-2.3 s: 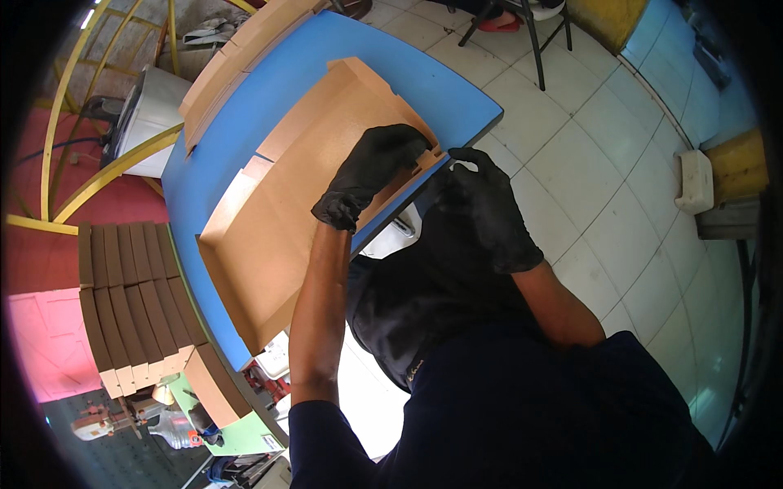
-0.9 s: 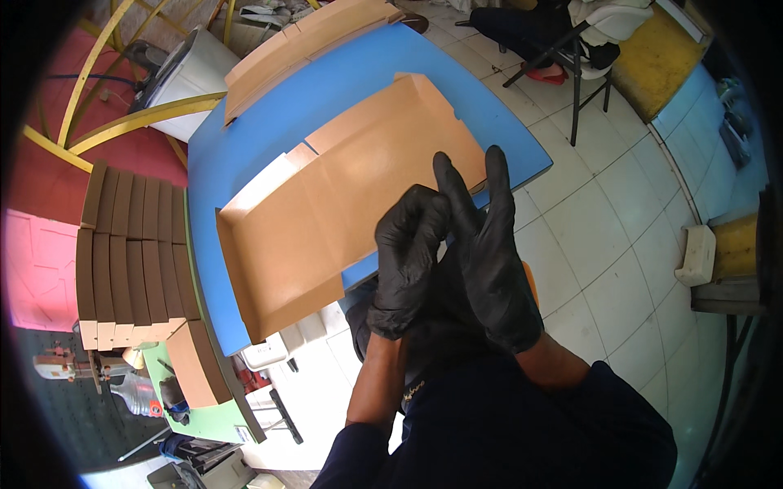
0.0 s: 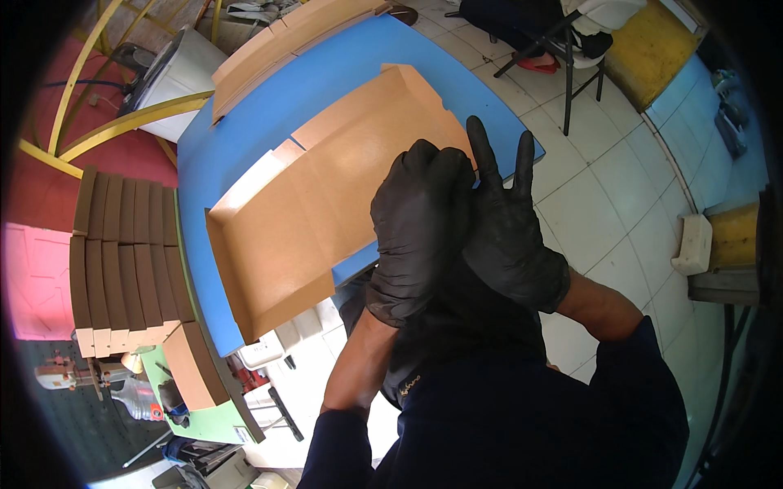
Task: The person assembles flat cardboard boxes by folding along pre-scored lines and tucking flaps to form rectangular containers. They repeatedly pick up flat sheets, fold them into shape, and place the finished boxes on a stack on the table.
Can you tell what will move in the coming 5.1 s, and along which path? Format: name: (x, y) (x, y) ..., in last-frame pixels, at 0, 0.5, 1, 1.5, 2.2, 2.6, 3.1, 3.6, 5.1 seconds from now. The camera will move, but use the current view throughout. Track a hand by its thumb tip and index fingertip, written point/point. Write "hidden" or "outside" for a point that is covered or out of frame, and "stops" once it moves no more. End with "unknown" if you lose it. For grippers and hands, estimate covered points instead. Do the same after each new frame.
brown cardboard box: (321, 196) (321, 196) (321, 196) (321, 196) (321, 196) (321, 196) (321, 196) (321, 196) (324, 156)
left hand: (459, 177)/(458, 169) (453, 165)/(448, 173) (444, 185)/(448, 180) (408, 182)/(399, 125) (357, 204)/(344, 130) (291, 215)/(369, 135) (258, 244)/(345, 133) (391, 213)/(384, 185) (388, 259)/(382, 256)
right hand: (450, 211)/(441, 168) (453, 192)/(443, 161) (440, 195)/(428, 165) (425, 167)/(431, 167) (418, 189)/(416, 185) (377, 193)/(382, 191) (393, 178)/(391, 182) (491, 121)/(487, 105) (419, 244)/(415, 234)

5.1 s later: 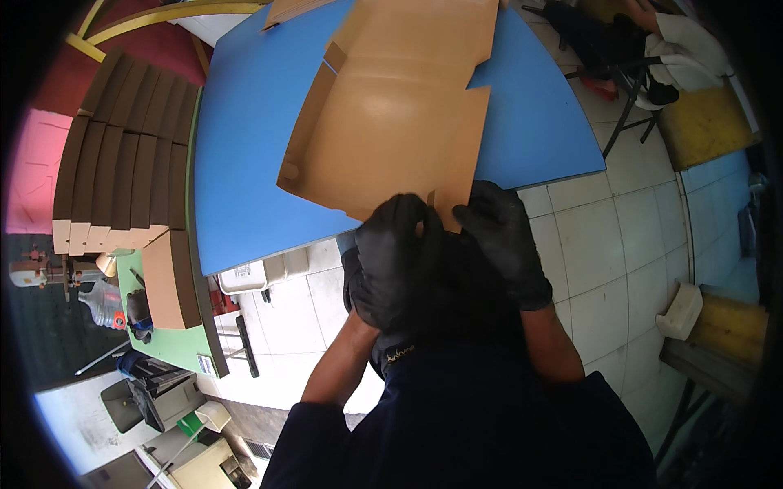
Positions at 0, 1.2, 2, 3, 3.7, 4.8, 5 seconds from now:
brown cardboard box: (398, 86) (402, 89) (373, 84) (366, 95) stops
left hand: (429, 214)/(424, 209) (421, 200)/(422, 193) (361, 214)/(361, 199) (407, 254)/(408, 240) (422, 391)/(433, 384) (384, 316)/(387, 308) (373, 295)/(368, 287)
right hand: (463, 209)/(461, 198) (438, 197)/(449, 165) (442, 234)/(432, 225) (417, 263)/(410, 255) (459, 258)/(453, 245) (489, 321)/(484, 303) (497, 277)/(497, 256)

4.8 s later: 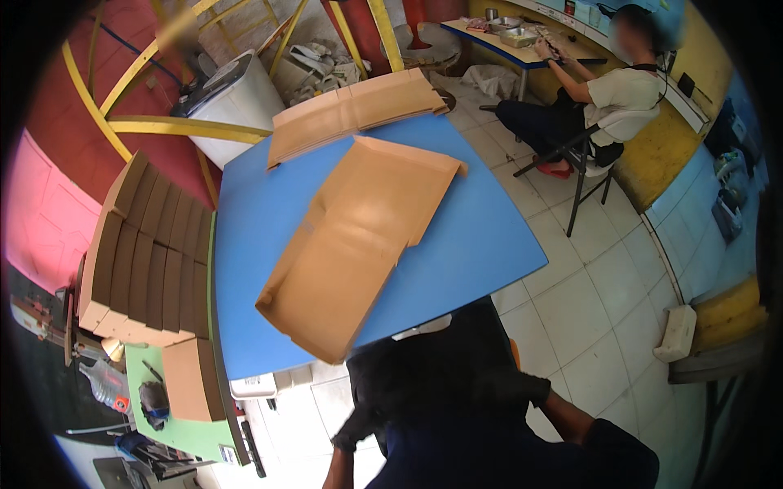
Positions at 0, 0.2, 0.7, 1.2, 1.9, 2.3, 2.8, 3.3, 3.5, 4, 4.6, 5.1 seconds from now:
brown cardboard box: (360, 232) (360, 232) (357, 235) (333, 280) (351, 265) (351, 269) (356, 267) (353, 267) (352, 264) (355, 260) stops
left hand: (387, 412)/(389, 407) (376, 396)/(371, 391) (386, 384)/(379, 369) (398, 372)/(393, 353) (431, 298)/(431, 290) (473, 351)/(472, 322) (463, 355)/(462, 337) (448, 277)/(455, 256) (452, 268)/(455, 258) (478, 255)/(470, 261) (464, 246)/(459, 247) (469, 253)/(468, 253)
right hand: (479, 403)/(472, 390) (476, 367)/(474, 350) (448, 208)/(438, 200) (456, 304)/(435, 276) (487, 259)/(484, 255) (478, 262)/(477, 253) (483, 262)/(482, 254) (486, 267)/(474, 240) (482, 268)/(497, 236) (465, 264)/(476, 251) (477, 266)/(482, 257) (474, 252)/(482, 245)

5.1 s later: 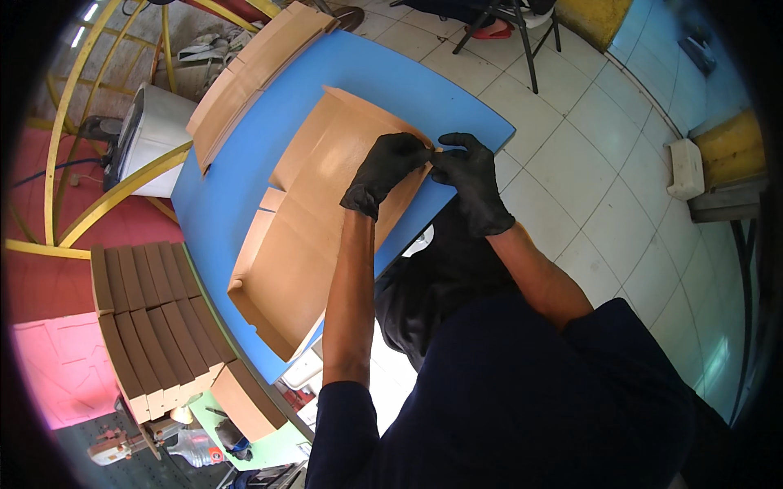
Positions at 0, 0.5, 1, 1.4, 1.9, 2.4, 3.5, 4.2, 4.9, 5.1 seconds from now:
brown cardboard box: (314, 214) (312, 218) (348, 190) (304, 180) (299, 183) (300, 182) (302, 180) (349, 189) (358, 216) (359, 219)
left hand: (426, 155)/(427, 153) (424, 147)/(420, 142) (436, 289)/(444, 280) (412, 253)/(401, 243) (383, 242)/(380, 252) (380, 244)/(378, 250) (388, 248)/(382, 241) (320, 230)/(296, 227) (311, 255)/(311, 259) (317, 252)/(324, 258)
right hand: (430, 152)/(438, 138) (459, 138)/(461, 124) (463, 138)/(455, 110) (404, 210)/(401, 195) (408, 216)/(403, 194) (397, 240)/(391, 215) (388, 240)/(383, 210) (406, 146)/(409, 113) (390, 153)/(404, 134) (384, 161)/(396, 144)

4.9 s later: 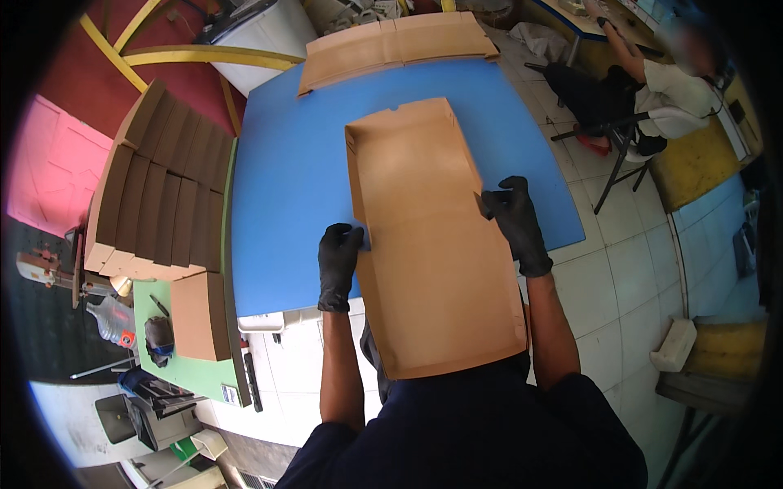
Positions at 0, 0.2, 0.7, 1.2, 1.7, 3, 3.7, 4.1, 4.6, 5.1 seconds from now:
brown cardboard box: (422, 222) (421, 226) (422, 252) (402, 188) (383, 154) (365, 159) (367, 164) (369, 159) (369, 158) (411, 160)
left hand: (358, 227)/(353, 231) (366, 229)/(365, 237) (364, 270)/(361, 263) (345, 201)/(336, 195) (435, 149)/(433, 161) (413, 157)/(417, 162) (415, 164)/(420, 167) (422, 163)/(427, 160) (425, 166)/(427, 165) (342, 180)/(329, 182)
right hand: (484, 191)/(499, 183) (474, 194)/(488, 187) (485, 234)/(492, 221) (457, 162)/(463, 168) (432, 155)/(434, 144) (439, 159)/(439, 148) (438, 163)/(439, 151) (434, 158)/(442, 144) (440, 159)/(449, 144) (483, 164)/(485, 161)

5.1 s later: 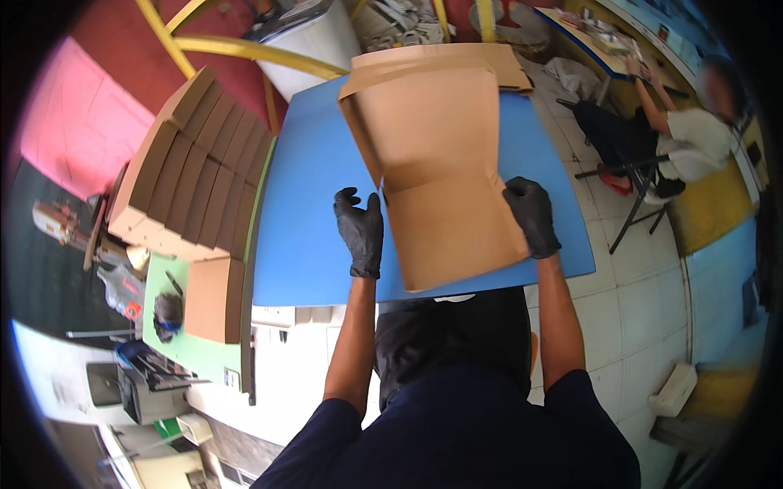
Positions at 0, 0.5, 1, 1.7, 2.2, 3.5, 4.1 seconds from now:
brown cardboard box: (440, 181) (454, 184) (463, 175) (469, 174) (465, 180) (458, 182) (439, 184)
left hand: (375, 191)/(363, 191) (414, 209)/(400, 195) (428, 212)/(409, 198) (413, 207)/(406, 201) (409, 207)/(402, 202) (416, 226)/(389, 196) (363, 200)/(362, 173)
right hand: (507, 192)/(510, 189) (479, 179)/(486, 175) (404, 206)/(410, 203) (417, 208)/(417, 210) (413, 209)/(413, 208) (404, 207)/(412, 206) (502, 155)/(500, 150)

